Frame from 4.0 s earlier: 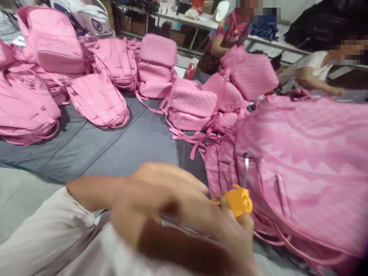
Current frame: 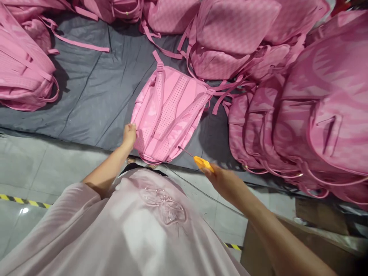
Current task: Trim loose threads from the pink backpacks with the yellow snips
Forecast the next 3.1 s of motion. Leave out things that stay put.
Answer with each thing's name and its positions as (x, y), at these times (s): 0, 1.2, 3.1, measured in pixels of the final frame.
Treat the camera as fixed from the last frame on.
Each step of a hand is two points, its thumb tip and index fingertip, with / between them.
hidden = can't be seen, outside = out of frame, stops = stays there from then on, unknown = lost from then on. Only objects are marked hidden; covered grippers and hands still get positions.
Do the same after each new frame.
pink backpack: (168, 113) (168, 108) (219, 94)
left hand: (136, 123)/(138, 123) (140, 120)/(154, 128) (191, 123)/(188, 93)

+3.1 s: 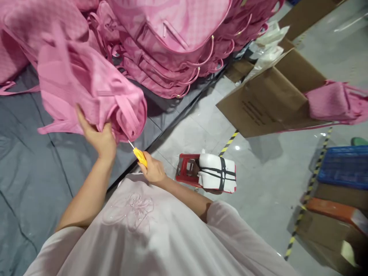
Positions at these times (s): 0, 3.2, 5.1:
yellow snips tool with metal tip: (140, 156) (150, 141) (123, 142)
pink backpack: (91, 92) (98, 130) (92, 120)
left hand: (106, 126)/(71, 114) (94, 111)/(98, 120) (89, 99)/(87, 111)
right hand: (138, 164)/(141, 155) (154, 136)/(155, 136) (118, 140)/(125, 143)

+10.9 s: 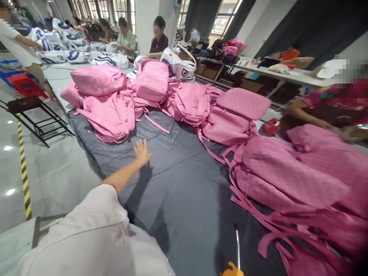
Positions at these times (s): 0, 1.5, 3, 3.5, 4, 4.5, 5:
yellow snips tool with metal tip: hidden (192, 230) (209, 222) (213, 219) (185, 244) (155, 225) (166, 238)
pink backpack: (110, 116) hidden (168, 168) (172, 176) (169, 173) stops

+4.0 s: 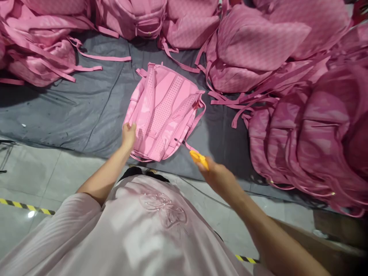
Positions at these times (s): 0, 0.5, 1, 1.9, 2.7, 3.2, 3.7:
yellow snips tool with metal tip: (198, 158) (170, 161) (181, 163) (178, 158) (158, 176) (164, 170) (170, 170)
left hand: (139, 122)/(137, 123) (135, 121)/(137, 124) (141, 121)/(146, 128) (135, 113)/(147, 116) (147, 125)/(147, 127) (149, 161)/(154, 153) (166, 149)/(176, 134)
right hand: (198, 163)/(201, 163) (167, 164)/(171, 166) (175, 166)/(180, 167) (176, 158)/(179, 160) (156, 179)/(159, 179) (163, 175)/(164, 176) (169, 172)/(167, 172)

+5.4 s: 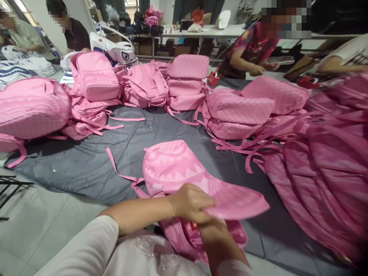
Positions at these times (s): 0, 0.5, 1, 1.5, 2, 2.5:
yellow snips tool with metal tip: hidden hidden (193, 237) (194, 211) (180, 195) (175, 197)
pink backpack: (190, 192) (170, 176) (164, 177) (173, 174) (178, 170) (182, 170)
left hand: (217, 221)/(205, 213) (182, 187)/(172, 188) (170, 163)/(161, 171) (172, 165)/(163, 171) (179, 160)/(168, 166) (185, 158)/(172, 162)

